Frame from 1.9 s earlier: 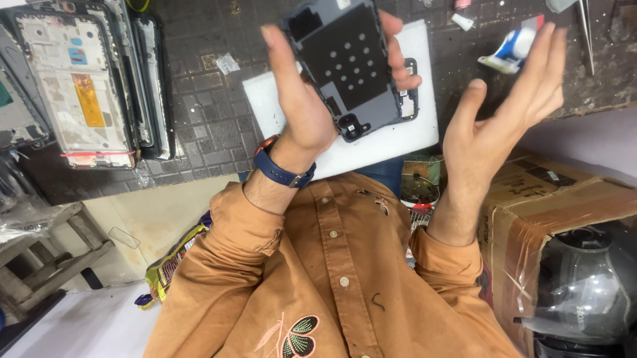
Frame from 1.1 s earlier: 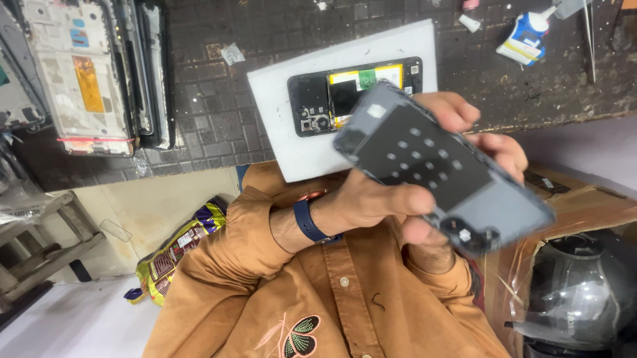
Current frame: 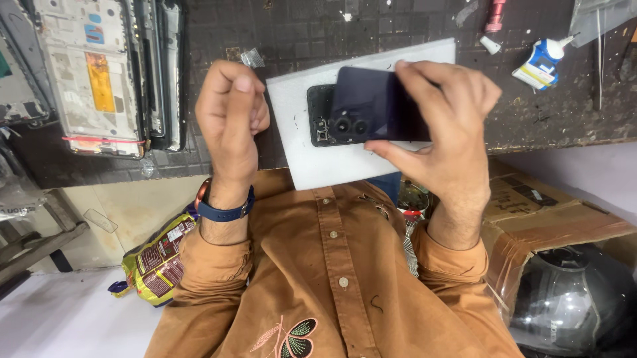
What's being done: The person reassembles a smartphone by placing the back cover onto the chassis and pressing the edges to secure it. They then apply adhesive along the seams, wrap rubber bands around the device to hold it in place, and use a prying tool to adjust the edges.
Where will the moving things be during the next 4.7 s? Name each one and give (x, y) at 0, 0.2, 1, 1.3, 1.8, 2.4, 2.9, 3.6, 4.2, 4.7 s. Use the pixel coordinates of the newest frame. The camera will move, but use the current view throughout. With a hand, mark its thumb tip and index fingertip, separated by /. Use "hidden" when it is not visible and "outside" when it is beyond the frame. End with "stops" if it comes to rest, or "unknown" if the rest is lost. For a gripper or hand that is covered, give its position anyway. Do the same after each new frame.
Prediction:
dark blue phone back cover: (403, 105) (379, 113) (374, 113) (375, 113) (374, 112) (380, 109) (379, 111) (382, 111) (406, 105) (405, 105)
left hand: (254, 86)/(260, 97) (290, 86)/(289, 93) (317, 96)/(304, 91) (325, 100)/(311, 90) (327, 102)/(313, 92) (341, 118)/(343, 104) (343, 121)/(347, 81) (367, 120)/(346, 66) (392, 121)/(408, 57) (395, 120)/(411, 60)
right hand: (360, 155)/(406, 68) (350, 162)/(380, 81) (347, 160)/(371, 82) (351, 162)/(365, 82) (356, 148)/(366, 81) (358, 141)/(364, 79) (360, 140)/(361, 89) (380, 132)/(433, 66) (409, 123)/(458, 66) (389, 133)/(421, 77)

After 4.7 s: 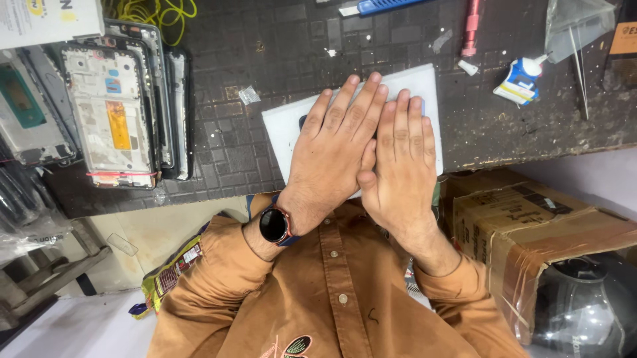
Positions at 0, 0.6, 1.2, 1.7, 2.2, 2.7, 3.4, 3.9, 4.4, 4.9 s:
dark blue phone back cover: (380, 128) (378, 128) (384, 133) (370, 161) (367, 175) (368, 202) (371, 218) hidden hidden hidden
smartphone chassis: (363, 133) (363, 133) (384, 131) (371, 153) (367, 171) (369, 197) (370, 215) (371, 164) (397, 196) (353, 196)
black phone display panel: hidden hidden hidden hidden hidden (369, 189) (372, 177) (375, 168) (400, 207) (342, 196)
left hand: (373, 142)/(380, 90) (375, 145)/(382, 88) (383, 152)/(367, 80) (356, 171)/(342, 138) (343, 184)/(340, 165) (345, 202)/(338, 181) (345, 206)/(357, 198) (356, 205)/(346, 188) (374, 224)/(370, 199) (361, 191)/(335, 142)
right hand: (366, 155)/(393, 102) (395, 93)/(447, 39) (382, 163)/(418, 102) (376, 173)/(419, 142) (395, 176)/(410, 160) (398, 192)/(413, 186) (431, 261)/(425, 207) (417, 227)/(425, 193) (448, 192)/(473, 166) (347, 246)/(379, 232)

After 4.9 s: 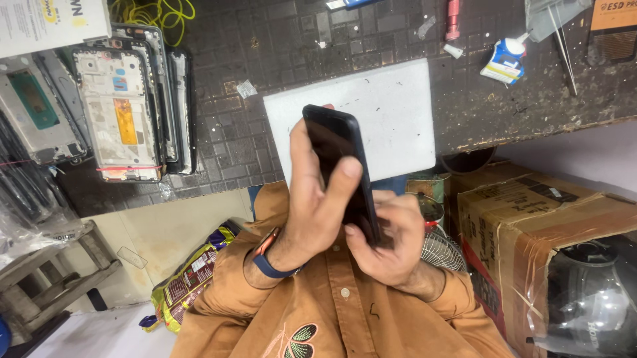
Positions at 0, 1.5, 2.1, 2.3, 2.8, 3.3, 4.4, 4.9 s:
dark blue phone back cover: hidden (371, 172) (376, 161) (376, 154) hidden hidden hidden hidden
smartphone chassis: (350, 174) (372, 172) (375, 164) (374, 159) (364, 123) (365, 105) (353, 124) (352, 136)
black phone display panel: (338, 171) hidden (349, 179) (342, 165) (344, 119) (369, 102) (352, 115) (344, 118)
left hand: (355, 160)/(327, 118) (365, 204)/(370, 113) (367, 195)/(366, 109) (369, 178)/(355, 101) (360, 146)/(325, 78) (376, 136)/(356, 49) (341, 151)/(338, 105) (313, 158)/(308, 130)
right hand: (349, 224)/(377, 205) (393, 224)/(404, 177) (403, 211)/(408, 164) (406, 205)/(405, 163) (381, 181)/(376, 151) (390, 166)/(383, 151) (400, 122)/(407, 108) (446, 105)/(462, 92)

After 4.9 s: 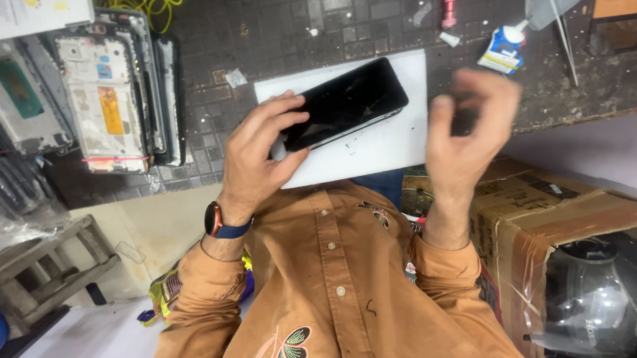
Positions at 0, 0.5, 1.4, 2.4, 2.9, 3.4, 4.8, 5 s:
black phone display panel: (341, 104) (348, 109) (334, 125) (338, 123) (338, 119) stops
blue and white glue tube: (504, 51) (502, 59) (464, 143) (352, 184) (345, 167) (344, 161) stops
left hand: (308, 145)/(303, 115) (304, 145)/(297, 105) (307, 158)/(291, 120) (295, 158)/(292, 129) stops
right hand: (446, 93)/(462, 79) (490, 66)/(529, 45) (450, 143)/(478, 137) (347, 180)/(343, 175) (338, 162)/(331, 163) (337, 155)/(328, 158) stops

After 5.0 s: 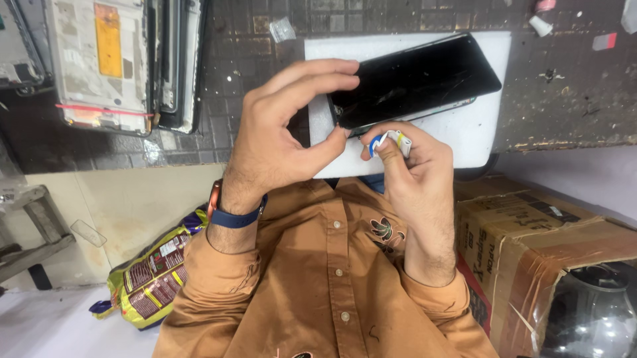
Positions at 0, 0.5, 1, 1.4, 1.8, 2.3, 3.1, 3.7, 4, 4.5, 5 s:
blue and white glue tube: (389, 143) (402, 140) (406, 139) (411, 139) (414, 137) (419, 135) (432, 132) (435, 130) (440, 130) (444, 128) (449, 134)
right hand: (378, 135)/(365, 137) (391, 131)/(378, 134) (396, 129)/(383, 132) (401, 128)/(388, 131) (404, 126)/(390, 129) (408, 125)/(395, 128) (421, 122)/(407, 125) (423, 119)/(411, 123) (427, 118)/(415, 123) (430, 116)/(418, 121) (436, 122)/(424, 125)

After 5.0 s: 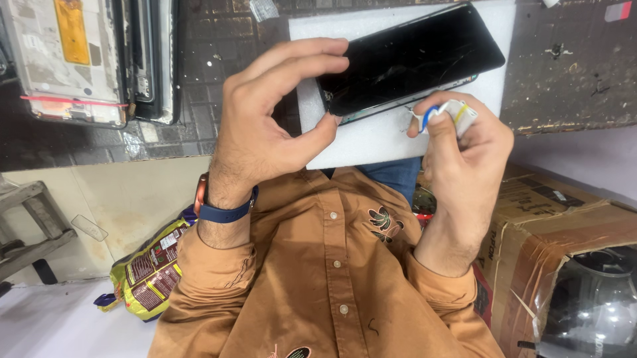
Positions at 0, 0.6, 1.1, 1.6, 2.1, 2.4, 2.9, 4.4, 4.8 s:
blue and white glue tube: (448, 115) (495, 127) (460, 109) (460, 103) (442, 97) (439, 98) (441, 99) (509, 94) (534, 88)
left hand: (330, 114)/(335, 72) (325, 108)/(338, 58) (327, 113)/(339, 64) (325, 110)/(338, 61) (328, 111)/(335, 63) (328, 110)/(334, 65) unknown
right hand: (434, 103)/(421, 106) (458, 125)/(503, 119) (448, 114)/(478, 91) (444, 110)/(481, 96) (431, 98)/(460, 79) (427, 93)/(449, 83) (432, 89)/(450, 85) (495, 101)/(517, 96) (519, 98)/(548, 74)

